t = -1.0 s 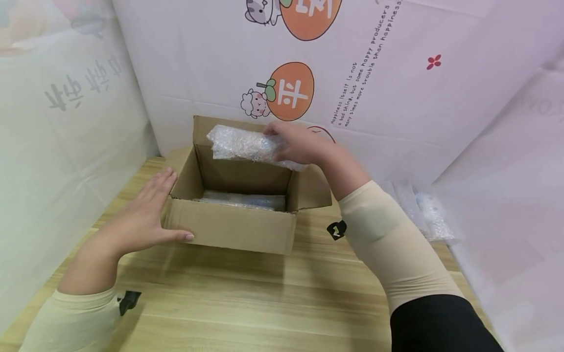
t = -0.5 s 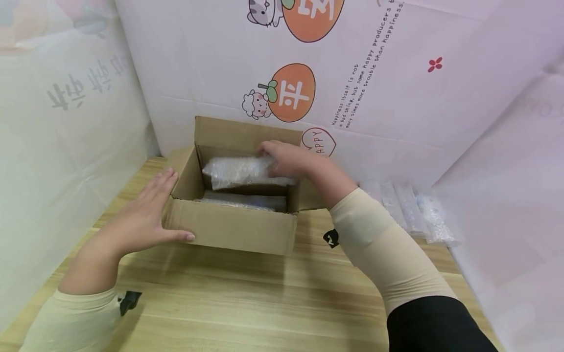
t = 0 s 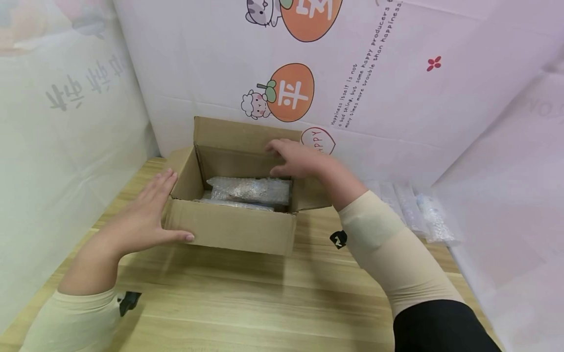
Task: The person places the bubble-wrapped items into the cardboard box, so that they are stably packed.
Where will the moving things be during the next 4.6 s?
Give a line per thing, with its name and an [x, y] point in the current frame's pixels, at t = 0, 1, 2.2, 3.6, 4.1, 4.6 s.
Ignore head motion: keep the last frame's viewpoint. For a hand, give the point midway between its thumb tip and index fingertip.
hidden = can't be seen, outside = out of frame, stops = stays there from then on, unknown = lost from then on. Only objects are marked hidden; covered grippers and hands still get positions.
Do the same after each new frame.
pink bubble-wrapped item: [374, 188] [374, 188] [374, 199] [367, 193] [361, 172] [354, 143]
right hand: [273, 161] [362, 132] [380, 205] [377, 196] [372, 175] [361, 158]

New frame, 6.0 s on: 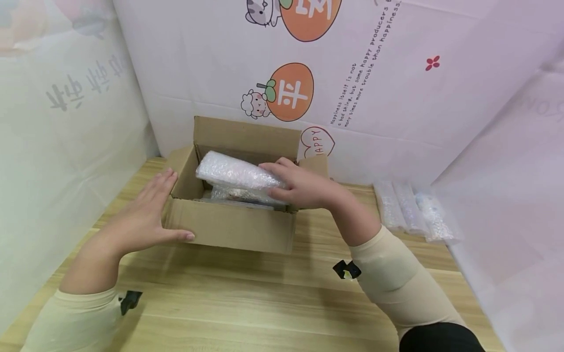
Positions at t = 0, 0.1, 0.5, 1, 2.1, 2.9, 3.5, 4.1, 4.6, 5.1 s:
pink bubble-wrapped item: [241, 176] [241, 180] [243, 193] stops
right hand: [268, 180] [267, 183] [264, 193] [268, 195] [284, 177] [401, 152] [396, 196] [391, 211] [395, 210] [391, 200]

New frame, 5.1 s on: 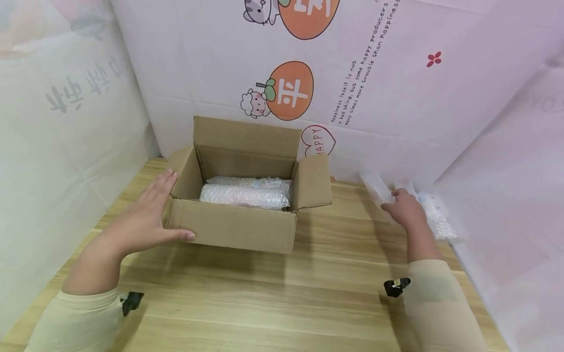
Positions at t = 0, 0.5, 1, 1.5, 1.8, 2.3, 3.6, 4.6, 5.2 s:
white bubble-wrapped item: [382, 196] [372, 178] [360, 152] [329, 130] [299, 133] [263, 147] [251, 177] [254, 181] [254, 181]
right hand: [393, 199] [386, 183] [380, 163] [352, 145] [325, 142] [288, 150] [270, 179] [290, 153] [385, 130]

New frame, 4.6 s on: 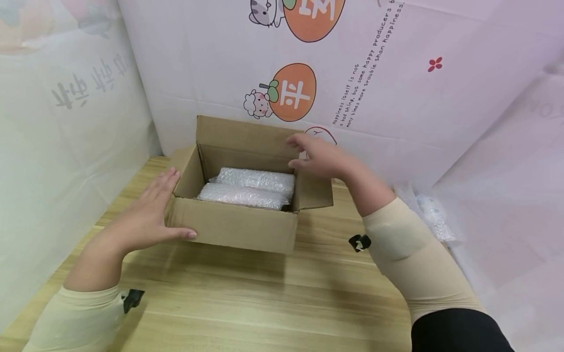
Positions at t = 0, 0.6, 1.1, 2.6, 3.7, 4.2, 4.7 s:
lavender bubble-wrapped item: [408, 198] [408, 198] [408, 198] [406, 191] [346, 134] [290, 121] [254, 150]
right hand: [293, 153] [386, 132] [419, 170] [412, 197] [361, 147] [315, 137] [276, 154]

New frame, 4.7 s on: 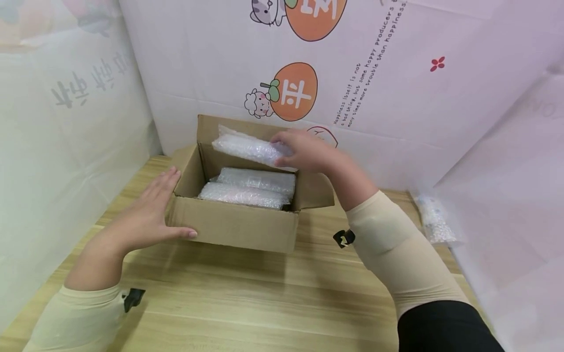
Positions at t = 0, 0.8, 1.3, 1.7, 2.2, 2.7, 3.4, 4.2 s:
lavender bubble-wrapped item: [255, 150] [252, 164] [252, 166] [254, 173] stops
right hand: [277, 153] [275, 167] [276, 166] [303, 144] [382, 133] [432, 172] [443, 220] [443, 231]

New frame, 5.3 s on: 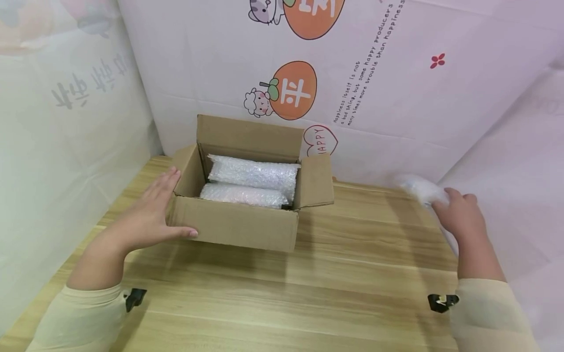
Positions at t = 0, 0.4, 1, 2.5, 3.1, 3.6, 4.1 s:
wide blue-patterned bubble-wrapped item: [430, 196] [412, 174] [374, 138] [252, 167] [241, 186] [242, 188] hidden
right hand: [448, 193] [436, 176] [405, 147] [277, 167] [267, 189] [268, 195] unknown

